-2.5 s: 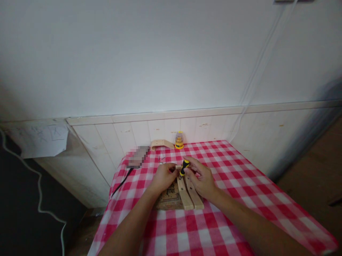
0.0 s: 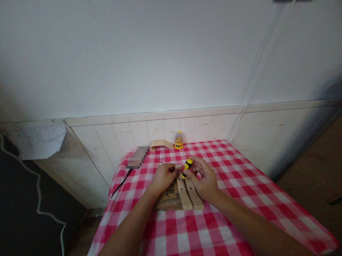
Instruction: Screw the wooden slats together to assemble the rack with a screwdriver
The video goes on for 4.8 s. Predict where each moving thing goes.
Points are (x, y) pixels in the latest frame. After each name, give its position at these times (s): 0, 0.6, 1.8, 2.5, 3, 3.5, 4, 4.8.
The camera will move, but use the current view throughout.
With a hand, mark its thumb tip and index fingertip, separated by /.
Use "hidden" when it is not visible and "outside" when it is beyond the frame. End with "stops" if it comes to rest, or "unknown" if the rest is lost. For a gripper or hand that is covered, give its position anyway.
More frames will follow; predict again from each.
right hand: (186, 169)/(188, 157) (186, 172)/(184, 160) (181, 175)/(182, 163) (185, 173)/(183, 162) (184, 173)/(185, 164) (182, 174)/(187, 165) (181, 175)/(183, 163) (187, 174)/(184, 164)

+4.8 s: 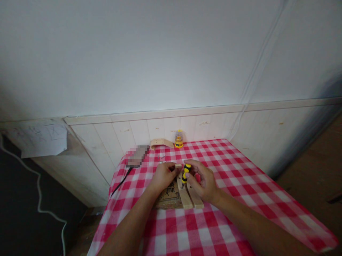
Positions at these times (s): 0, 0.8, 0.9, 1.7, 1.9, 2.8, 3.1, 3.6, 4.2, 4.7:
yellow and black screwdriver: (186, 174) (186, 173) (186, 173) (185, 166) (185, 166) (185, 166) (184, 166) (183, 166) (187, 172) (185, 172)
right hand: (188, 173)/(185, 163) (184, 172)/(186, 162) (183, 172)/(186, 162) (185, 166)/(186, 155) (185, 166)/(185, 155) (186, 165)/(184, 154) (185, 166)/(182, 155) (183, 166)/(184, 157) (185, 171)/(187, 160) (184, 173)/(184, 162)

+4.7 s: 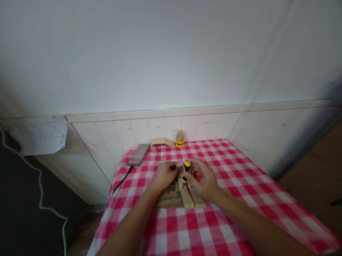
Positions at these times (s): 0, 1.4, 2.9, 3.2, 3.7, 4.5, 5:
left hand: (181, 167)/(180, 172) (181, 168)/(183, 171) (180, 168)/(181, 172) (181, 168)/(181, 172) (180, 168)/(181, 173) (180, 168)/(183, 170) (181, 169)/(186, 168)

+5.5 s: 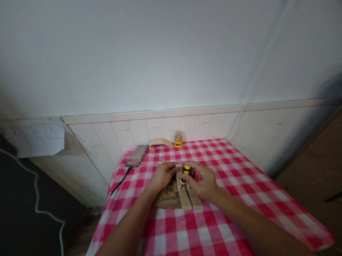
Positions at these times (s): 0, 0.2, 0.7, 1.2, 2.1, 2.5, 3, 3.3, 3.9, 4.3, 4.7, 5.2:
yellow and black screwdriver: (185, 175) (185, 175) (201, 158) (211, 155) (212, 173) (210, 170) (210, 169) (210, 170) (206, 168) (206, 168) (213, 159) (195, 169)
wooden slats screwed to cardboard base: (179, 192) (179, 192) (179, 189) (180, 193) (193, 193) (194, 193) (194, 193) (194, 193) (187, 191) (187, 191) (190, 199) (189, 200)
left hand: (179, 169)/(184, 167) (179, 169)/(184, 168) (176, 169)/(182, 169) (176, 173)/(183, 169) (181, 194)/(173, 172) (181, 192)/(173, 175) (182, 192)/(173, 175) (182, 193)/(172, 173) (173, 185)/(170, 171) (172, 185)/(170, 171) (177, 191)/(171, 170) (176, 191)/(170, 169)
right hand: (182, 173)/(182, 163) (182, 174)/(182, 164) (201, 149)/(200, 144) (209, 142)/(209, 143) (200, 170)/(202, 174) (199, 165)/(201, 169) (200, 167)/(201, 169) (200, 165)/(201, 170) (195, 170)/(192, 160) (197, 167)/(195, 159) (207, 155)/(204, 149) (190, 168)/(193, 170)

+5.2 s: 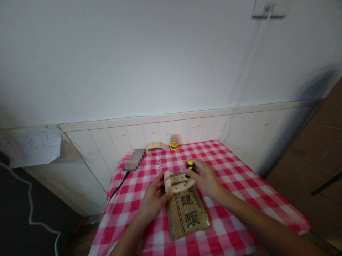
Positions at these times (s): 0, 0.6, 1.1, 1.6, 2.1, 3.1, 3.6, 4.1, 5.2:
yellow and black screwdriver: (189, 170) (186, 171) (213, 153) (201, 174) (201, 174) (191, 171) (188, 171) (192, 164) (203, 173)
wooden slats screwed to cardboard base: (184, 200) (185, 199) (184, 199) (179, 193) (179, 193) (185, 200) (185, 199) (186, 200) (178, 198)
left hand: (173, 191)/(166, 171) (173, 191)/(166, 171) (172, 191)/(166, 172) (168, 186)/(167, 173) (168, 187)/(168, 175) (172, 193)/(166, 174) (172, 193)/(167, 172) (173, 192)/(167, 172) (167, 188)/(166, 171)
right hand: (185, 169)/(187, 171) (185, 171)/(180, 164) (211, 149)/(210, 140) (191, 171)/(189, 164) (189, 173)/(187, 164) (186, 168)/(186, 165) (182, 167)/(185, 167) (190, 163)/(186, 152) (192, 171)/(190, 161)

